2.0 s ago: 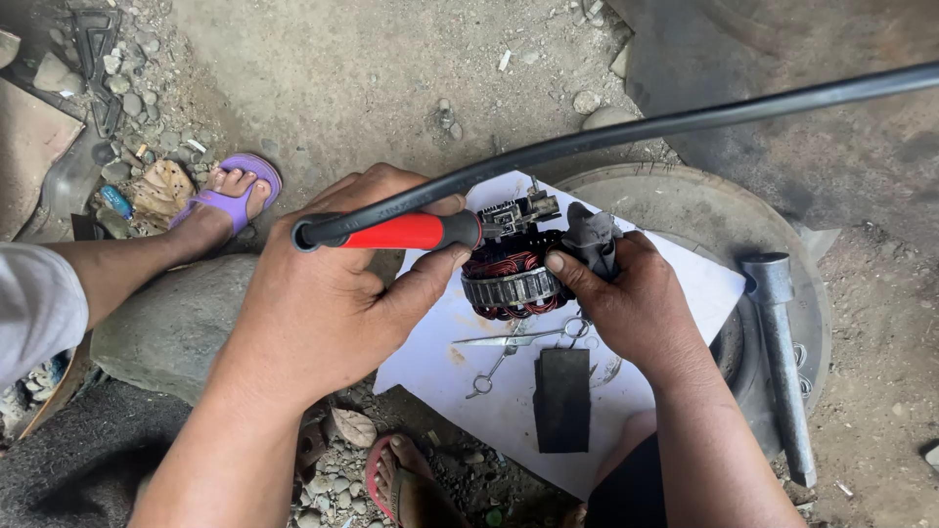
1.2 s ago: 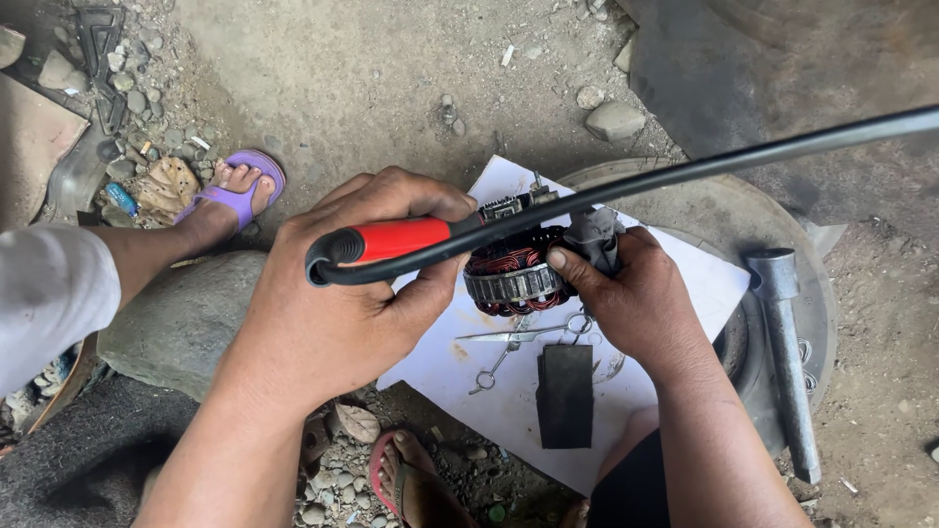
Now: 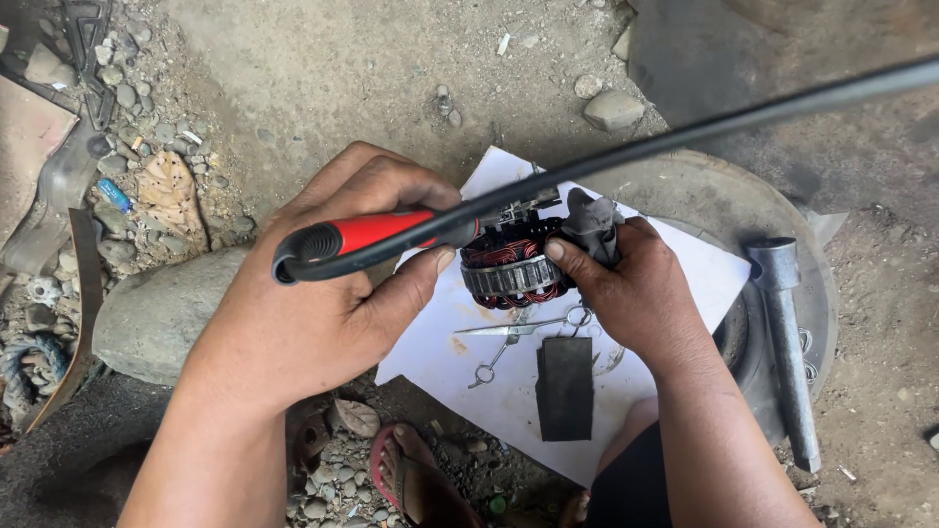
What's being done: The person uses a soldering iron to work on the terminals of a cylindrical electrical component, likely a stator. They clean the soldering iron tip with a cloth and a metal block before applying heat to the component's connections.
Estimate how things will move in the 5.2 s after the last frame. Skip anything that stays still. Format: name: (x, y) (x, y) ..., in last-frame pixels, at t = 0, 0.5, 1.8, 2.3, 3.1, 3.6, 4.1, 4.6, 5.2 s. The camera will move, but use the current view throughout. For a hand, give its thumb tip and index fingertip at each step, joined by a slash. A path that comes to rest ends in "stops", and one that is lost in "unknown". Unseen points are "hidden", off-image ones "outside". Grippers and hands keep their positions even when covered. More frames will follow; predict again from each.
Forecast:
red and black soldering iron: (396, 227) (404, 213) (380, 180) (385, 187) (385, 179) (373, 190) (394, 216) (400, 211) (394, 218)
crumpled grey cloth: (591, 221) (593, 221) (592, 221) (607, 204) (564, 167) stops
left hand: (439, 250)/(451, 204) (457, 227)/(447, 208) (458, 205)/(415, 198) (453, 208)/(416, 196) (455, 205)/(417, 192) (442, 209)/(413, 191) (447, 232)/(441, 211) (455, 229)/(436, 207) (450, 229)/(437, 217)
right hand: (552, 247)/(603, 278) (552, 247)/(593, 277) (553, 247)/(586, 275) (575, 228)/(607, 236) (544, 194)/(571, 215) stops

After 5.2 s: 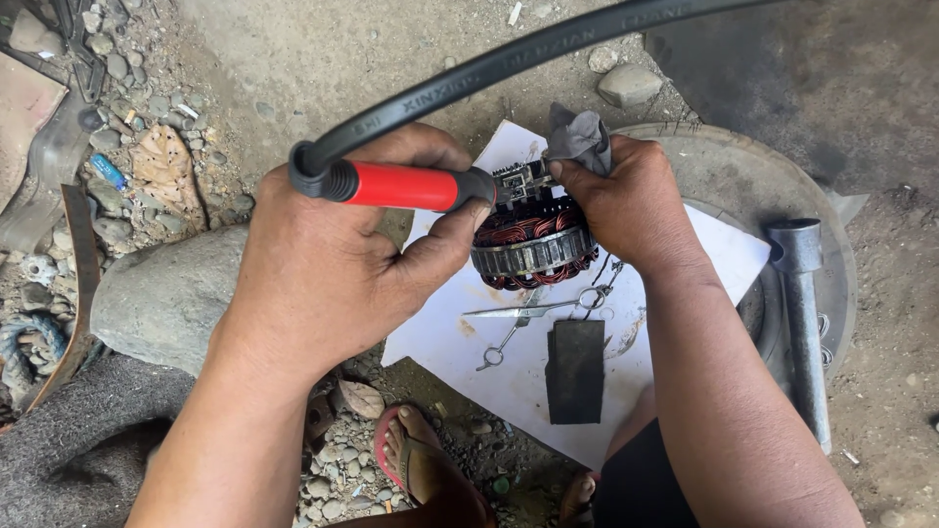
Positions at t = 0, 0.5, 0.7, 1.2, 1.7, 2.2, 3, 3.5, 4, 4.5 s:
red and black soldering iron: (415, 188) (427, 197) (407, 194) (420, 210) (352, 186) (358, 163) (325, 117) outside (665, 15) (653, 26)
crumpled grey cloth: (580, 136) (583, 144) (581, 125) (581, 136) (609, 130) (604, 328) (716, 284) (788, 142) (767, 109) (762, 106)
dark grey rectangular sanding pad: (575, 371) (575, 371) (575, 371) (575, 371) (575, 371) (562, 383) (638, 331) (733, 156) (741, 131) (744, 128)
left hand: (475, 201)/(461, 187) (476, 200)/(474, 183) (463, 210)/(472, 184) (442, 229)/(479, 203) (443, 247)/(430, 232) (385, 231)/(357, 219) (407, 150)/(369, 140) outside (687, 21)/(674, 22) (670, 34)/(669, 31)
right hand: (557, 168)/(588, 188) (558, 167)/(589, 187) (561, 165)/(553, 157) (558, 168)/(585, 187) (582, 147)/(603, 170) (601, 350)/(616, 339) (692, 313)/(685, 297) (752, 151)/(769, 139) (741, 126)/(750, 114) (738, 128)/(750, 119)

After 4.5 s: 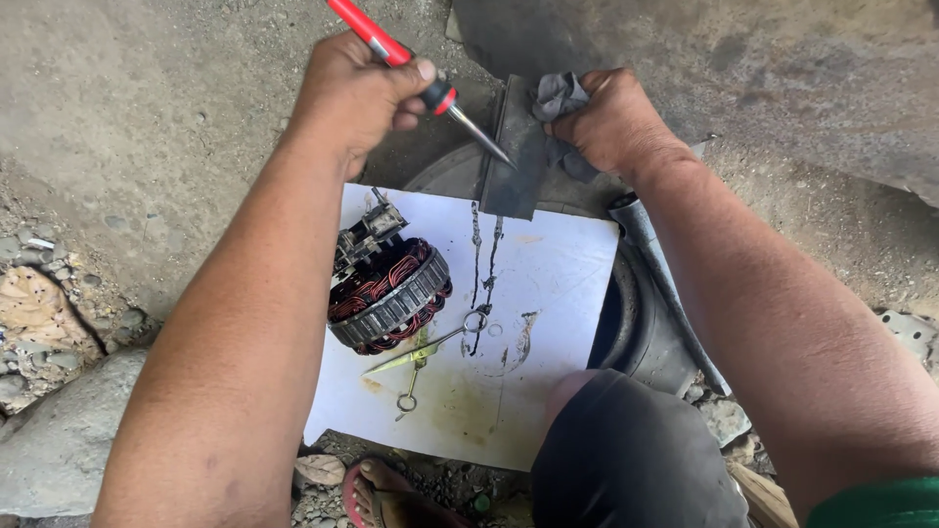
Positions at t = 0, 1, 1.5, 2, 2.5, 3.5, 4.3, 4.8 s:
red and black soldering iron: (411, 70) (389, 68) (394, 70) (395, 65) (396, 55) (346, 46) (353, 43) (280, 21)
crumpled grey cloth: (559, 103) (560, 102) (559, 104) (560, 102) (560, 102) (535, 220) (523, 208) (506, 193)
dark grey rectangular sanding pad: (515, 150) (516, 148) (515, 150) (520, 148) (521, 149) (530, 140) (526, 127) (520, 116)
left hand: (431, 72)/(428, 70) (403, 77)/(389, 52) (409, 46)/(397, 58) (402, 42)/(390, 50) (407, 39)/(390, 40) (356, 29)/(345, 28) (357, 19)/(345, 27) outside
right hand: (547, 127)/(554, 117) (549, 128)/(557, 116) (550, 130)/(555, 121) (546, 129)/(554, 116) (545, 129)/(551, 115) (567, 230)/(550, 224) (542, 225)/(535, 205) (521, 175)/(528, 187)

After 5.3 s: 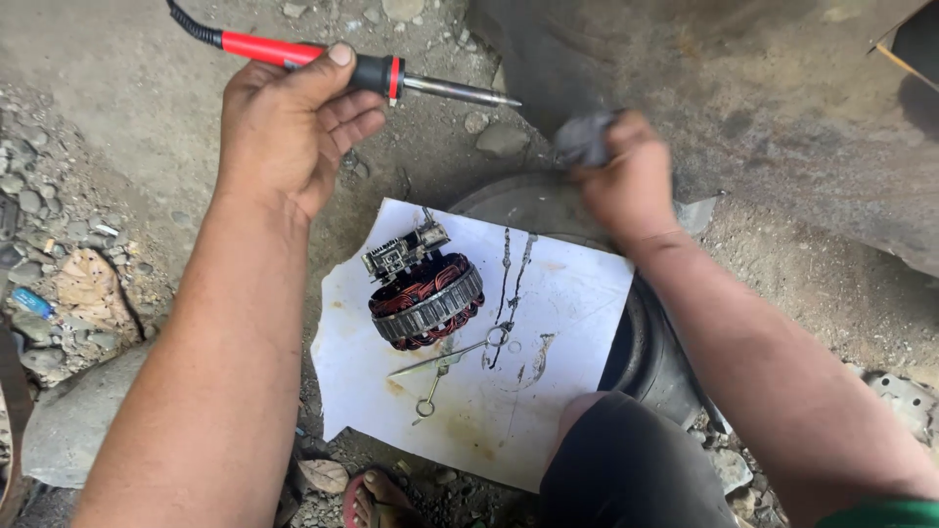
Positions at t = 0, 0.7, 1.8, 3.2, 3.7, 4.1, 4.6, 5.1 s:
red and black soldering iron: (359, 70) (394, 234) (355, 255) (353, 264) (350, 248) (355, 245) (358, 224) (348, 206)
crumpled grey cloth: (584, 141) (660, 227) (599, 248) (591, 243) stops
dark grey rectangular sanding pad: (550, 106) (594, 211) (539, 286) (534, 284) (529, 281) stops
left hand: (350, 50)/(341, 62) (376, 241)/(354, 230) (344, 260)/(316, 241) (327, 260)/(303, 249) (325, 235)/(303, 233) (324, 221)/(312, 236) (336, 182)/(318, 208) (338, 177)/(302, 178)
right hand: (587, 162)/(585, 141) (638, 219)/(639, 215) (567, 259)/(577, 233) (561, 255)/(568, 230) (554, 264)/(563, 237) (546, 256)/(556, 229) (548, 259)/(559, 234) (553, 254)/(567, 231)

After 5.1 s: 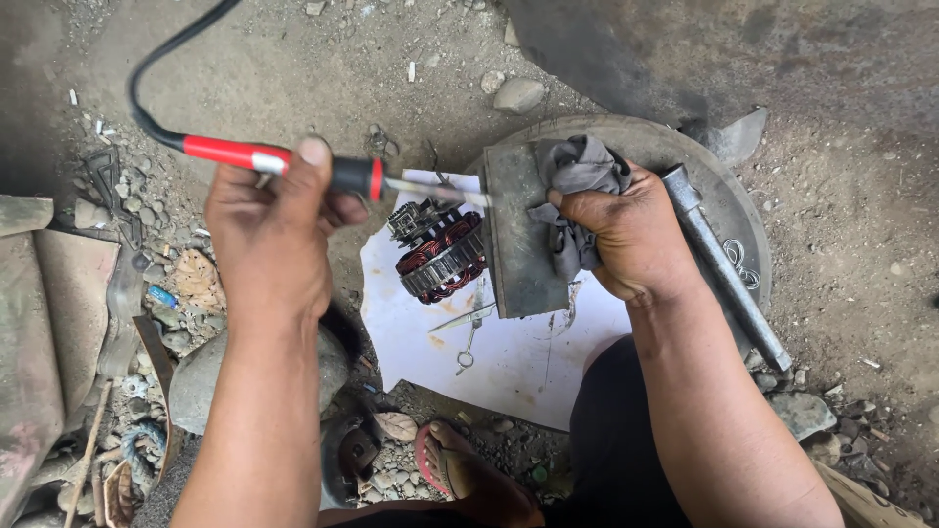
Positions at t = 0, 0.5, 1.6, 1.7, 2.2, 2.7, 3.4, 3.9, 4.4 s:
red and black soldering iron: (337, 173) (339, 191) (335, 198) (343, 210) (340, 210) (336, 205) (332, 208) (353, 231) (352, 225)
left hand: (322, 148)/(295, 153) (326, 192)/(302, 176) (334, 214)/(292, 178) (348, 228)/(310, 193) (352, 225)/(309, 195) (342, 220)/(293, 187) (337, 223)/(286, 191) (357, 253)/(313, 217) (363, 242)/(318, 206)

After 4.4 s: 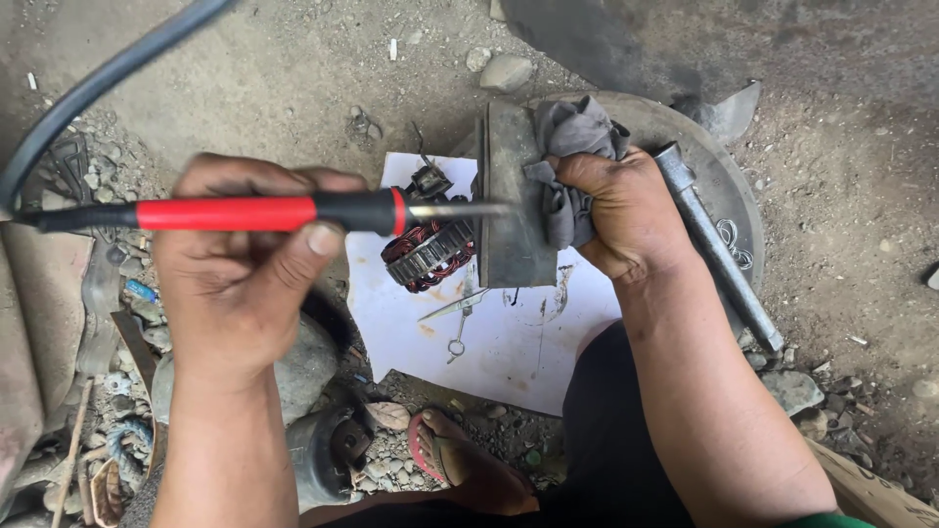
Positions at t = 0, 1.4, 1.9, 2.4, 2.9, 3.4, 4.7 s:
red and black soldering iron: (326, 211) (317, 209) (309, 172) (315, 163) (344, 187) (366, 203) (378, 199)
crumpled grey cloth: (575, 144) (570, 145) (583, 144) (583, 144) (583, 147) (579, 149) (604, 136)
dark grey rectangular sanding pad: (515, 195) (509, 194) (517, 194) (517, 193) (510, 190) (509, 190) (525, 173)
left hand: (340, 230)/(287, 192) (338, 223)/(288, 192) (256, 147)/(258, 165) (261, 131)/(266, 152) (326, 163)/(300, 178) (365, 187)/(324, 194) (393, 188)/(347, 184)
right hand: (542, 167)/(560, 164) (541, 166)/(546, 143) (544, 165)/(561, 162) (551, 161)/(560, 145) (547, 163)/(564, 146) (543, 162)/(557, 145) (563, 152)/(584, 131)

